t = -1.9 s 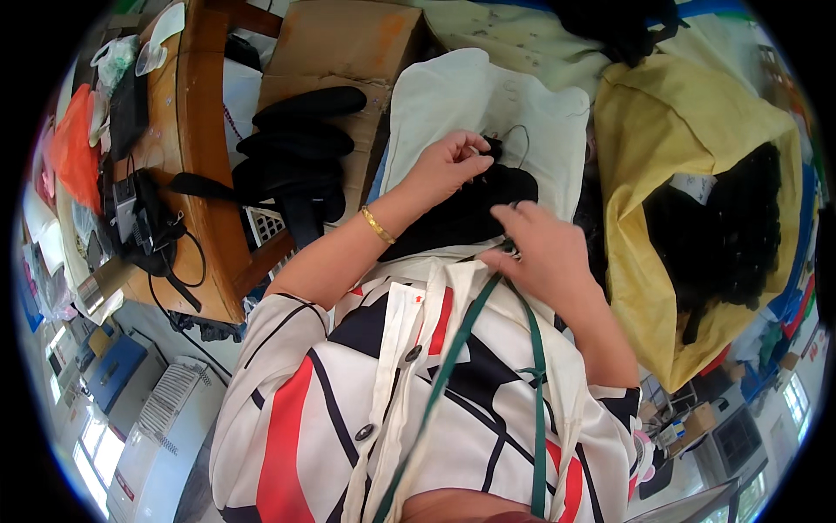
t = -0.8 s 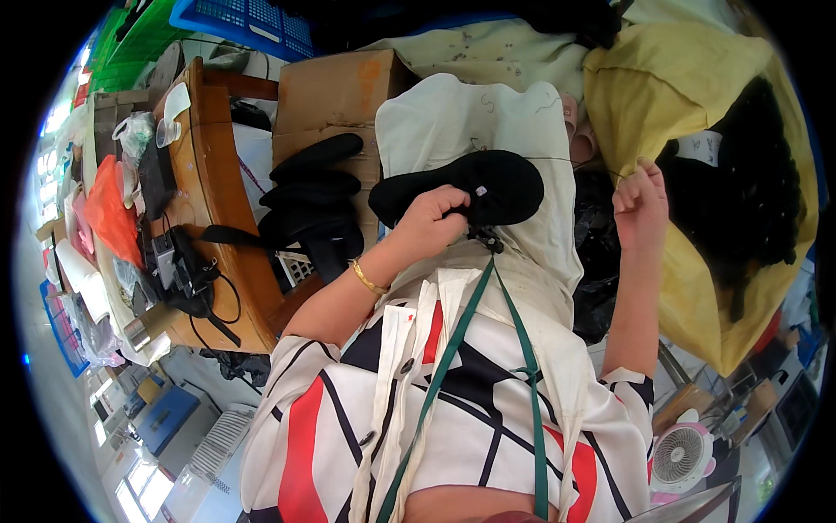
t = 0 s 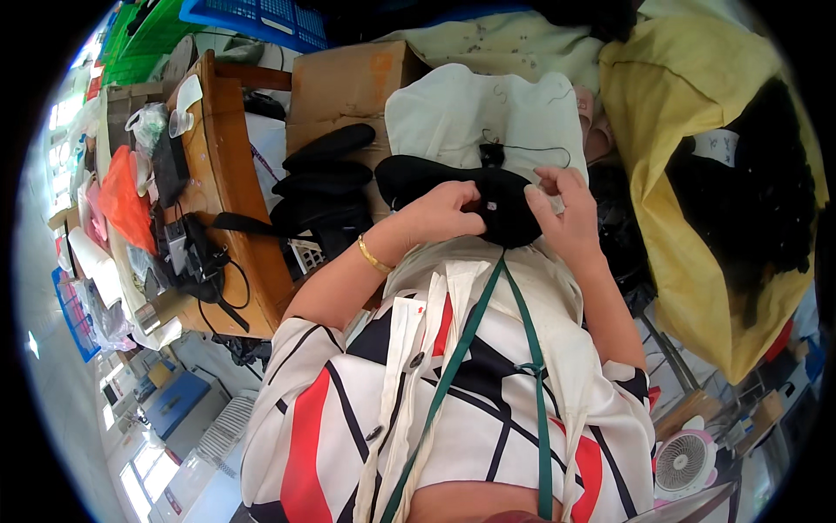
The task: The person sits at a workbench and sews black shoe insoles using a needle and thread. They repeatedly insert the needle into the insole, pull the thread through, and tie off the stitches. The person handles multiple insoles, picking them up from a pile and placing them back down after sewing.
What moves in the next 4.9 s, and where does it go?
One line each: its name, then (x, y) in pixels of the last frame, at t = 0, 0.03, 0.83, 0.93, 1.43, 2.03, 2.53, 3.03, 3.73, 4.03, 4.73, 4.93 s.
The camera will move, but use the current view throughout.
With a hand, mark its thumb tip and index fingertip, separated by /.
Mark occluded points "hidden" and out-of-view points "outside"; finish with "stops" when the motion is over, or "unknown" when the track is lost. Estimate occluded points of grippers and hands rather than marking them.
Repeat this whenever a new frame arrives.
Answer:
black cloth shoe: (464, 191) (464, 192) (526, 173) (628, 135) hidden hidden hidden hidden hidden hidden hidden hidden
needle with black thread: (537, 173) (536, 171) (583, 176) (588, 176) (610, 180) hidden hidden hidden (523, 169) (520, 174) stops
left hand: (479, 224)/(490, 213) (481, 226)/(489, 216) (503, 195)/(507, 180) (486, 177)/(490, 168) (464, 183)/(464, 182) (427, 111)/(412, 108) (353, 105)/(343, 119) (482, 201)/(489, 197) (488, 181)/(488, 179) (490, 193)/(488, 202) (483, 172)/(487, 189) (484, 177)/(489, 195)
right hand: (524, 193)/(536, 183) (526, 192)/(537, 178) (583, 193)/(572, 201) (677, 189)/(667, 186) (624, 175)/(612, 178) (589, 178)/(597, 171) (612, 173)/(615, 176) (568, 175)/(570, 172) (513, 170)/(507, 166) (509, 176)/(510, 194) (502, 176)/(503, 187) (499, 182)/(504, 189)

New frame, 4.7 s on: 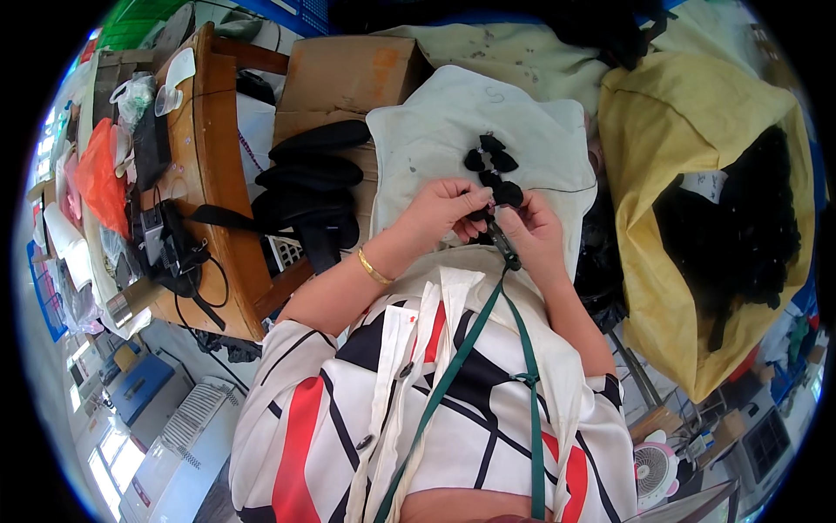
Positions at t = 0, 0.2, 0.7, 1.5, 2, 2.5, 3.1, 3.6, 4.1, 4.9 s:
small black fabric bow: (494, 199) (494, 203) (470, 181) (474, 187) (478, 195) (480, 195) (479, 193) (480, 194) (480, 195) (479, 208)
metal thread snips: (503, 243) (503, 243) (501, 231) (512, 208) (506, 205) (508, 206) (502, 211) (501, 212) (500, 213) (503, 227)
left hand: (487, 194)/(488, 210) (487, 199)/(489, 217) (458, 173)/(470, 195) (462, 176)/(469, 202) (469, 185)/(473, 211) (471, 184)/(475, 210) (471, 182)/(476, 206) (470, 183)/(476, 205) (469, 186)/(477, 206) (474, 194)/(479, 208)
right hand: (506, 201)/(504, 210) (501, 205)/(504, 212) (490, 233)/(508, 232) (506, 207)/(507, 205) (499, 210)/(508, 204) (499, 209)/(509, 205) (493, 219)/(504, 211) (491, 216)/(504, 211) (489, 217)/(505, 214) (499, 229)/(502, 219)

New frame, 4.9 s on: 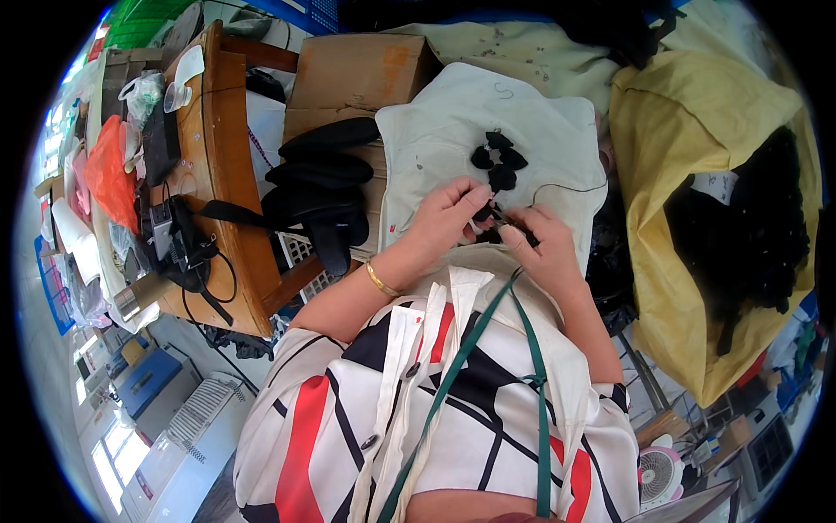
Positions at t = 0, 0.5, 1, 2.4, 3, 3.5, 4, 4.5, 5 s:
small black fabric bow: (490, 205) (485, 224) (490, 243) (497, 271) (498, 269) (497, 236) (489, 218) (467, 208) (504, 187)
needle with black thread: (533, 200) (495, 227) (510, 238) (503, 262) (502, 260) (501, 236) (530, 219) (579, 186) hidden
left hand: (485, 191)/(489, 205) (487, 234)/(492, 224) (477, 247)/(488, 234) (488, 277)/(495, 262) (489, 275)/(496, 263) (494, 248)/(492, 237) (479, 224)/(483, 213) (464, 212)/(460, 208) (346, 126)/(352, 133)
right hand: (510, 227)/(513, 217) (497, 228)/(499, 220) (524, 243)/(517, 237) (510, 267)/(506, 268) (509, 268)/(499, 259) (506, 240)/(506, 223) (541, 208)/(539, 217) (586, 188)/(597, 174) (515, 201)/(516, 196)

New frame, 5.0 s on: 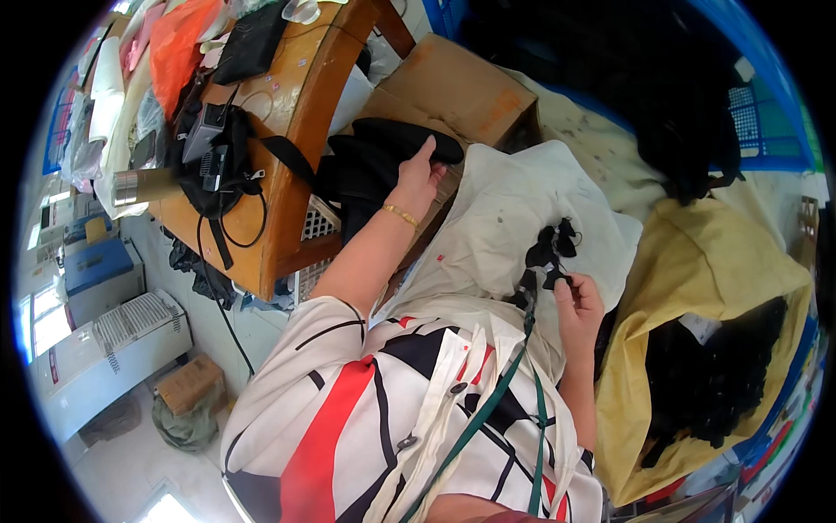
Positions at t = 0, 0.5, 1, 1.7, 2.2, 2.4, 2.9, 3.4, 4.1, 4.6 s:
black cloth shoe: (408, 139) (459, 133) (548, 249) (508, 255) (513, 255) (514, 253) (521, 253) (518, 253) stops
small black fabric bow: (555, 269) (539, 273) (630, 246) hidden hidden hidden hidden hidden hidden hidden
needle with black thread: hidden hidden hidden (542, 270) (553, 289) (614, 350) (553, 281) (541, 269) (538, 270) (541, 260)
left hand: (432, 137)/(432, 147) (468, 124)/(464, 127) (565, 259)/(540, 274) (536, 260)/(531, 262) (542, 257)/(538, 262) (538, 254)/(535, 256) (547, 260)/(540, 261) (538, 258)/(535, 261) (538, 259)/(536, 260) (535, 270)/(540, 271)
right hand: (559, 285)/(561, 280) (539, 284)/(549, 275) (625, 263)/(634, 258) (531, 287)/(541, 283) (556, 295)/(553, 290) (623, 347)/(618, 348) (554, 295)/(551, 291) (543, 288)/(539, 280) (539, 286)/(539, 276) (544, 271)/(547, 265)

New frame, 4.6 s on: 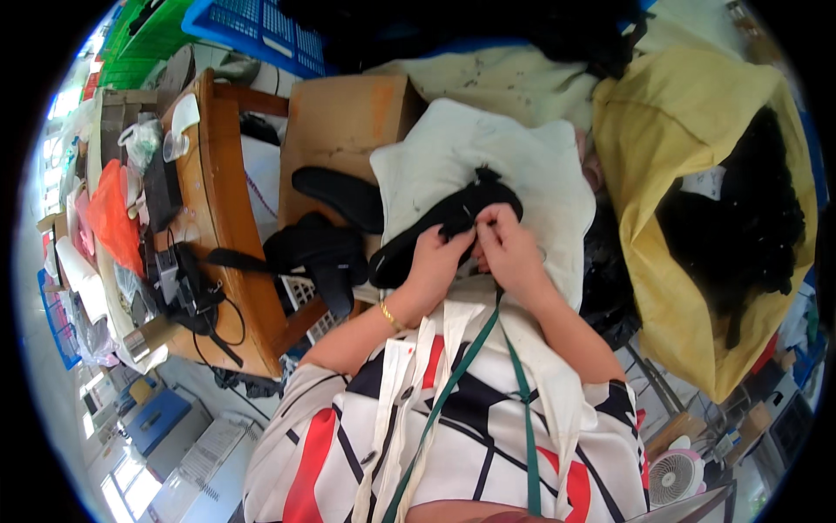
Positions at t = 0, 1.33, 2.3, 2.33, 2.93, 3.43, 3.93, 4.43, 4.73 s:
black cloth shoe: (444, 228) (485, 200) stops
small black fabric bow: hidden hidden (483, 242) (483, 242) (494, 249) (499, 249) (500, 248) (501, 246) (494, 249)
needle with black thread: (474, 220) (662, 224) (488, 242) (488, 242) (497, 253) (502, 254) (505, 253) (497, 252) (489, 239)
left hand: (473, 233)/(480, 230) (482, 236)/(477, 235) (475, 231)/(480, 237) (475, 231)/(480, 237) (483, 242)/(486, 237) (492, 251)/(491, 246) stops
right hand: (482, 228)/(483, 221) (675, 231)/(671, 230) (502, 255)/(495, 243) (502, 255)/(495, 243) (501, 257)/(500, 257) (501, 254)/(500, 254) (508, 261)/(503, 255) (496, 258)/(497, 239) (511, 244)/(503, 223)

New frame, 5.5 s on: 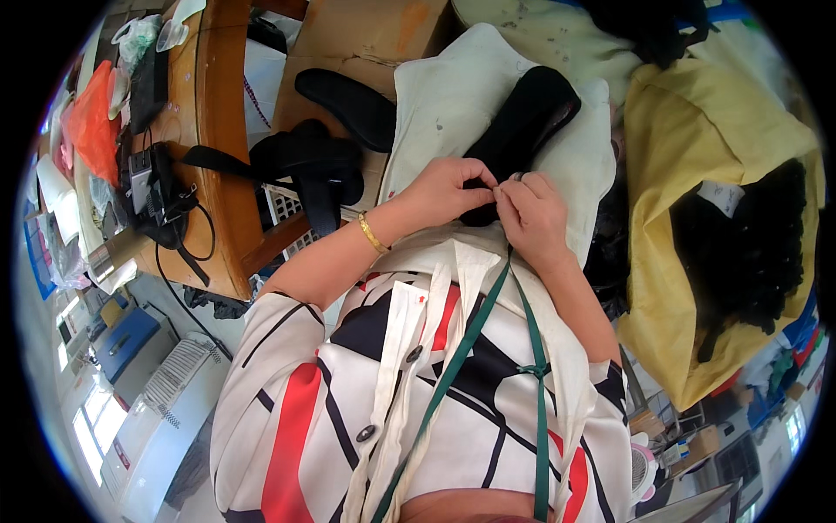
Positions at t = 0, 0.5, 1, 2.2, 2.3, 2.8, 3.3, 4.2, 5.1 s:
small black fabric bow: (492, 187) (493, 192) (493, 211) (493, 215) (493, 215) (490, 213) (485, 211) (490, 206) (487, 202)
needle with black thread: (498, 186) (498, 193) (582, 240) (498, 209) (497, 209) (492, 203) (481, 200) (498, 207) (492, 206)
left hand: (494, 196)/(492, 191) (494, 199)/(493, 194) (480, 214)/(491, 205) (469, 231)/(491, 217) (469, 229)/(491, 217) (473, 223)/(486, 213) (468, 222)/(482, 212) (479, 212)/(481, 201) (478, 208)/(478, 198)
right hand: (503, 192)/(506, 189) (507, 196)/(516, 193) (618, 225)/(608, 230) (512, 219)/(506, 207) (512, 219)/(506, 206) (497, 204)/(500, 194) (490, 192)/(493, 189) (512, 215)/(507, 205) (501, 220)/(501, 209)

